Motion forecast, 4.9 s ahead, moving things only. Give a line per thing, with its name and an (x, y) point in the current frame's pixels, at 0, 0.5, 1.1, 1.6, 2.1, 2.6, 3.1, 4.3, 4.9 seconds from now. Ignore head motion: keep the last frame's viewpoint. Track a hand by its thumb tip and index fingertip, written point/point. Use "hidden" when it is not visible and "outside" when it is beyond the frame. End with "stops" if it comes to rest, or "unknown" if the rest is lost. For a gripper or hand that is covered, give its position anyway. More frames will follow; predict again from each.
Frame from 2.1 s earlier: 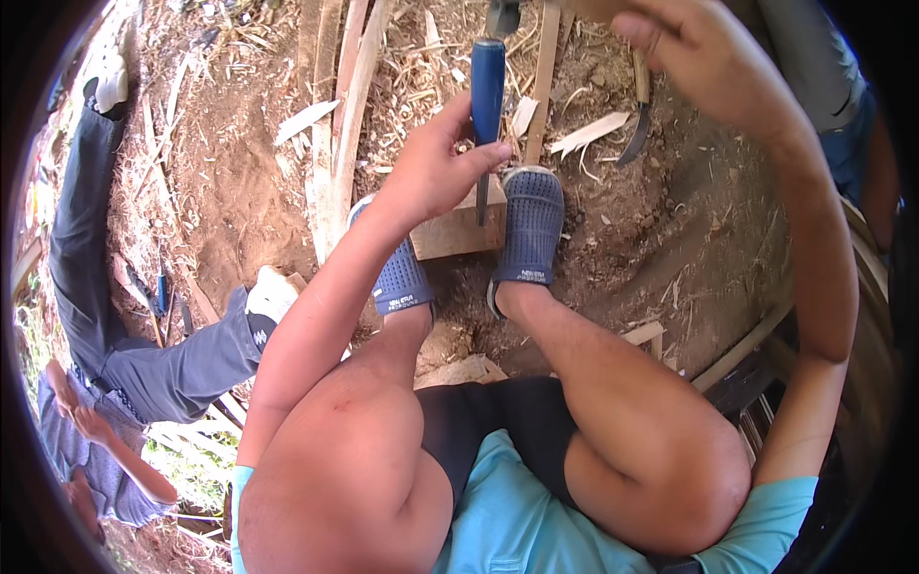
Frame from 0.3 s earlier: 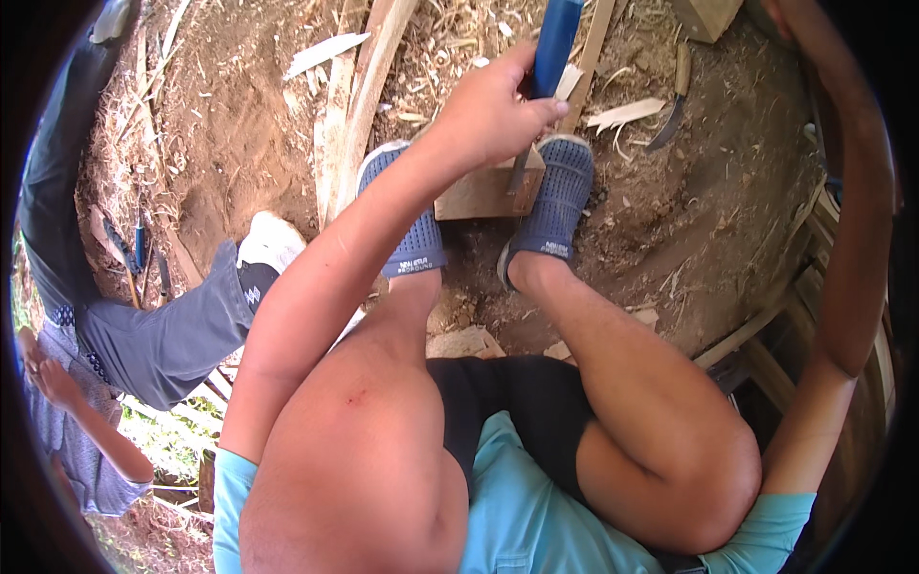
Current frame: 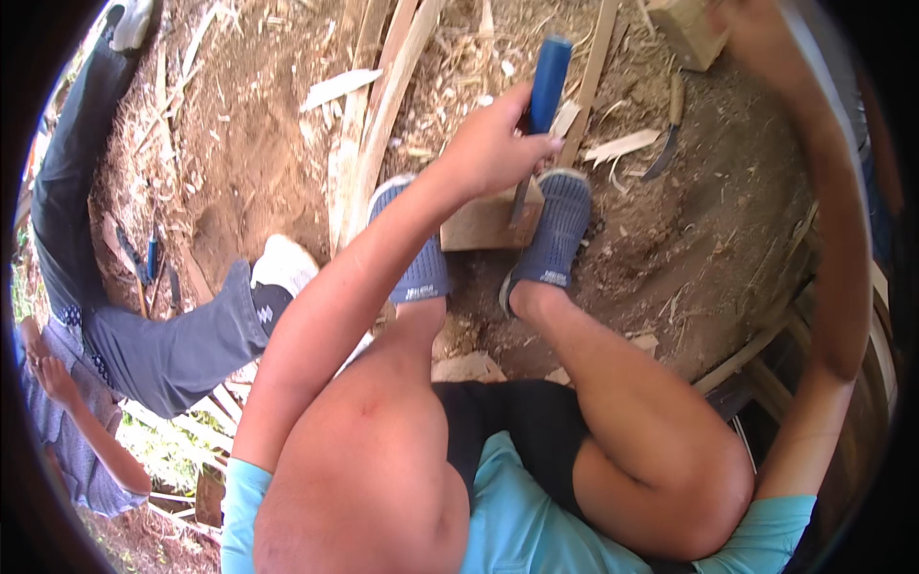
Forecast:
blue-handled chisel: (538, 126) (518, 160) (516, 137) (520, 132) (530, 134) (536, 134) (541, 139) (529, 121) (548, 142)
claw hammer with wooden handle: hidden outside (699, 70) (703, 69) (740, 55) (722, 16) (665, 11) (723, 35) (734, 41)
left hand: (557, 144)/(549, 107) (533, 175)/(530, 143) (541, 150)/(529, 118) (542, 149)/(530, 114) (552, 154)/(539, 115) (552, 161)/(544, 117) (555, 159)/(546, 111) (549, 140)/(540, 92) (559, 167)/(553, 104)
right hand: outside (645, 14)/outside (705, 85)/(685, 47) (704, 71)/(683, 34) (723, 27)/outside (719, 5)/outside (680, 49)/outside (741, 48)/(729, 5) (740, 55)/(732, 5)

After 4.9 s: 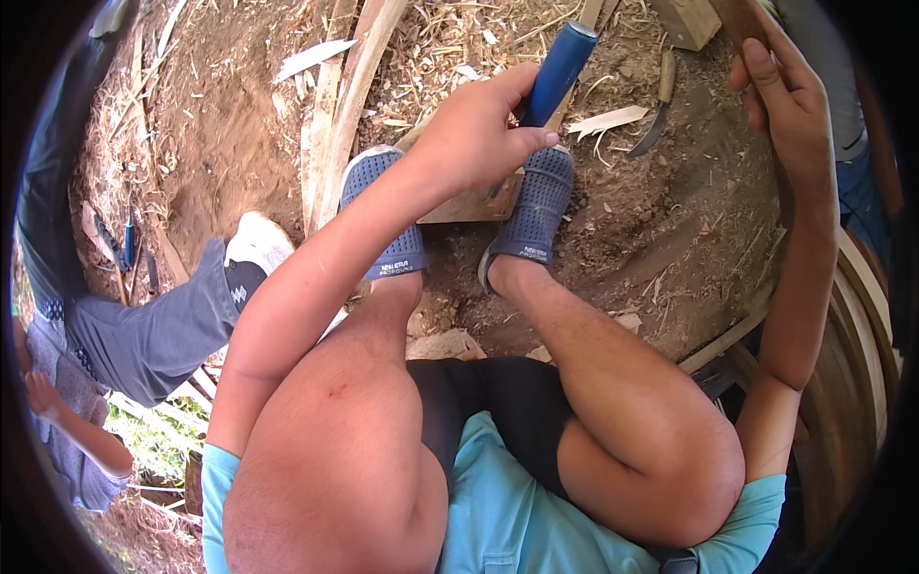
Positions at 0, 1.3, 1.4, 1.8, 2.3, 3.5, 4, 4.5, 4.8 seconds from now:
blue-handled chisel: (537, 112) (540, 114) (537, 121) (550, 118) (546, 118) (528, 122) (510, 122) (521, 116) (521, 122)
claw hammer with wooden handle: (742, 24) (748, 21) (700, 38) (771, 21) (757, 21) (732, 17) (785, 31) (746, 38) (760, 48)
left hand: (548, 138)/(544, 74) (552, 140)/(549, 84) (549, 144)/(544, 91) (561, 142)/(555, 89) (556, 144)/(550, 93) (539, 142)/(530, 94) (526, 136)/(517, 96) (542, 137)/(537, 89) (540, 144)/(538, 97)
right hand: (749, 38)/outside (740, 63)/(713, 1) (737, 48)/outside (764, 42)/outside (762, 47)/(749, 10) (723, 19)/outside (787, 38)/(771, 9) (748, 37)/outside (752, 65)/(749, 11)

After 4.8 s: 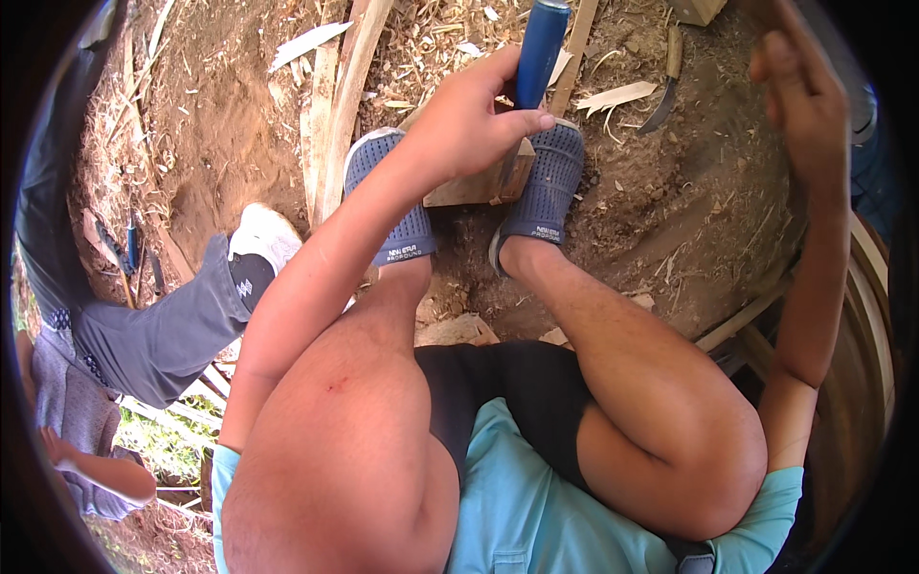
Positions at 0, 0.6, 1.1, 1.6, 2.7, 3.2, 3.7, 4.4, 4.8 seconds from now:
blue-handled chisel: (527, 98) (544, 99) (544, 106) (546, 109) (502, 97) (528, 88) (531, 96) (513, 104) (524, 98)
claw hammer with wooden handle: (768, 19) (765, 17) (696, 30) outside outside (737, 22) (733, 20) (707, 26) (780, 14)
left hand: (548, 119)/(542, 72) (554, 126)/(551, 69) (554, 125)/(550, 78) (554, 136)/(552, 81) (528, 117)/(519, 76) (547, 114)/(538, 67) (550, 119)/(547, 67) (532, 127)/(530, 78) (542, 126)/(540, 77)
right hand: (763, 36)/outside (776, 32)/outside (741, 39)/outside outside (767, 18)/outside (751, 30)/outside (741, 33)/outside (738, 49)/outside outside

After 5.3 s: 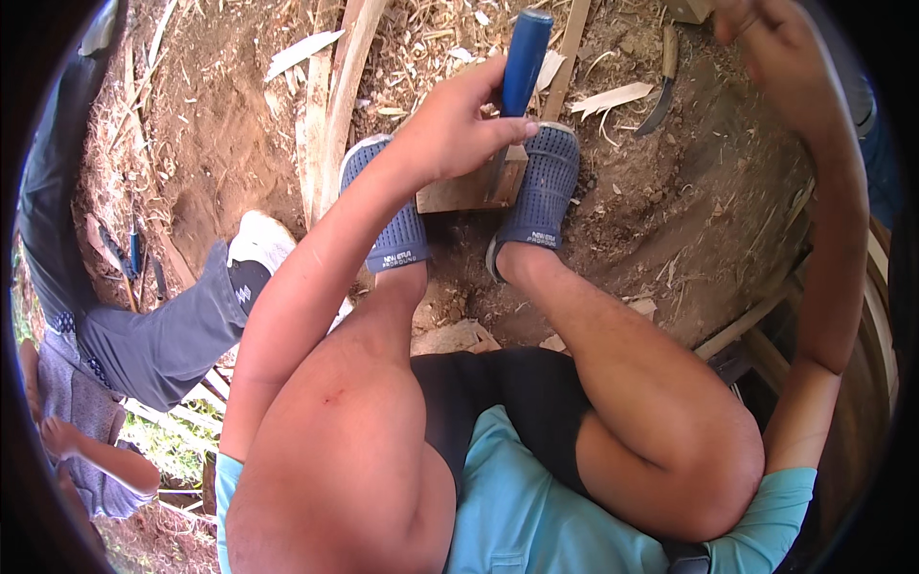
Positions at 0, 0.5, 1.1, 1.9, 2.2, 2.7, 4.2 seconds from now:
blue-handled chisel: (513, 106) (516, 111) (351, 120) (400, 165) (432, 84) (516, 72) (553, 77)
claw hammer with wooden handle: (729, 7) (682, 7) (611, 129) (611, 129) (608, 130) (607, 140) hidden
left hand: (528, 129)/(526, 81) (535, 127)/(530, 77) (350, 103)/(350, 90) (405, 159)/(398, 142) (436, 73)/(430, 50) (549, 83)/(531, 51) (567, 100)/(570, 37)

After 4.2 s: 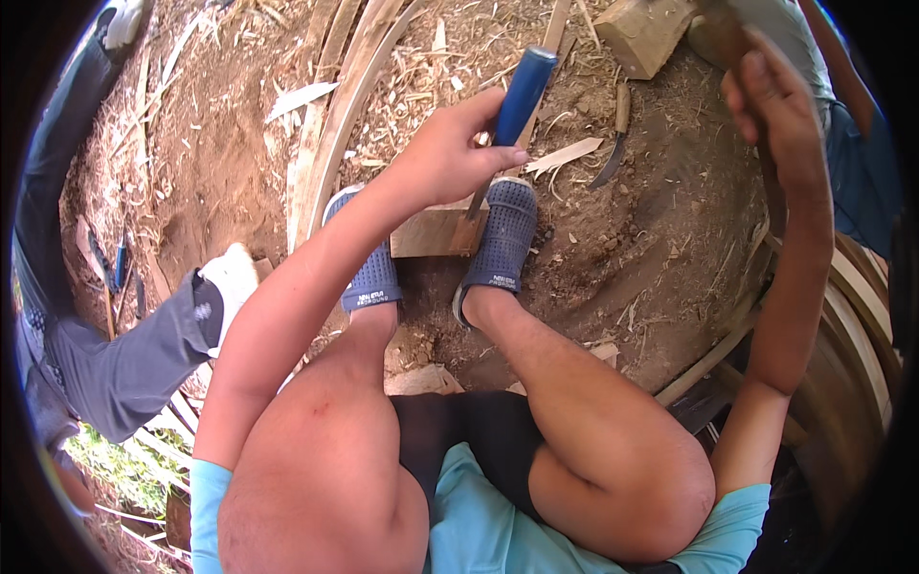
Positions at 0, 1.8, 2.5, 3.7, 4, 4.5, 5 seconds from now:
blue-handled chisel: (505, 135) (515, 135) (523, 138) (486, 129) (480, 122) (487, 130) (500, 131)
claw hammer with wooden handle: (741, 57) (657, 58) (634, 56) (649, 85) (649, 87) (667, 77) (666, 27)
left hand: (517, 154)/(521, 99) (531, 152)/(531, 118) (533, 154)/(534, 124) (506, 142)/(505, 103) (505, 131)/(504, 90) (508, 147)/(504, 104) (513, 147)/(514, 102)
right hand: (743, 55)/(715, 30) (678, 66)/(661, 40) (663, 57)/(651, 20) (663, 95)/(656, 56) (660, 100)/(655, 59) (679, 90)/(673, 44) (668, 52)/(652, 6)

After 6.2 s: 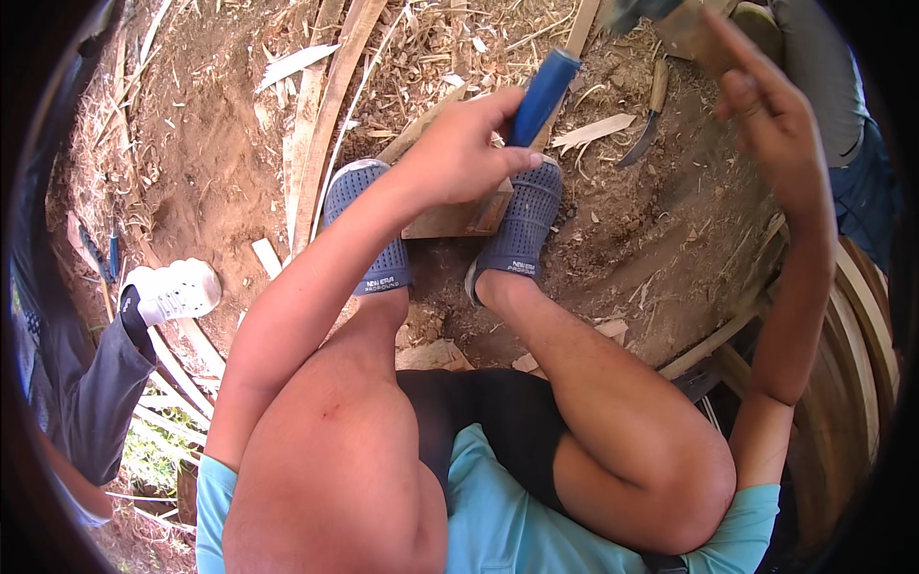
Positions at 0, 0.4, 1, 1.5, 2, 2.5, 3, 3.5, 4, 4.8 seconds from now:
blue-handled chisel: (520, 135) (535, 105) (539, 119) (545, 120) (540, 115) (538, 117) (541, 119) (547, 128) (533, 126) (527, 125)
claw hammer with wooden handle: (719, 60) (740, 61) (743, 72) (775, 74) (800, 67) (718, 88) (793, 54) (796, 65) (723, 54) (726, 71)
left hand: (537, 153)/(536, 107) (553, 126)/(551, 62) (553, 139)/(560, 79) (552, 141)/(568, 77) (548, 137)/(559, 71) (551, 137)/(559, 69) (561, 143)/(566, 83) (555, 147)/(561, 88) (545, 150)/(545, 88) (540, 146)/(538, 84)
right hand: (752, 60)/(738, 12) (748, 75)/(739, 28) (751, 89)/(742, 38) (770, 96)/(762, 42) (787, 81)/(776, 31) (784, 73)/(777, 35) (807, 81)/(790, 65) (793, 75)/(789, 51) (746, 56)/outside (748, 67)/(735, 8)

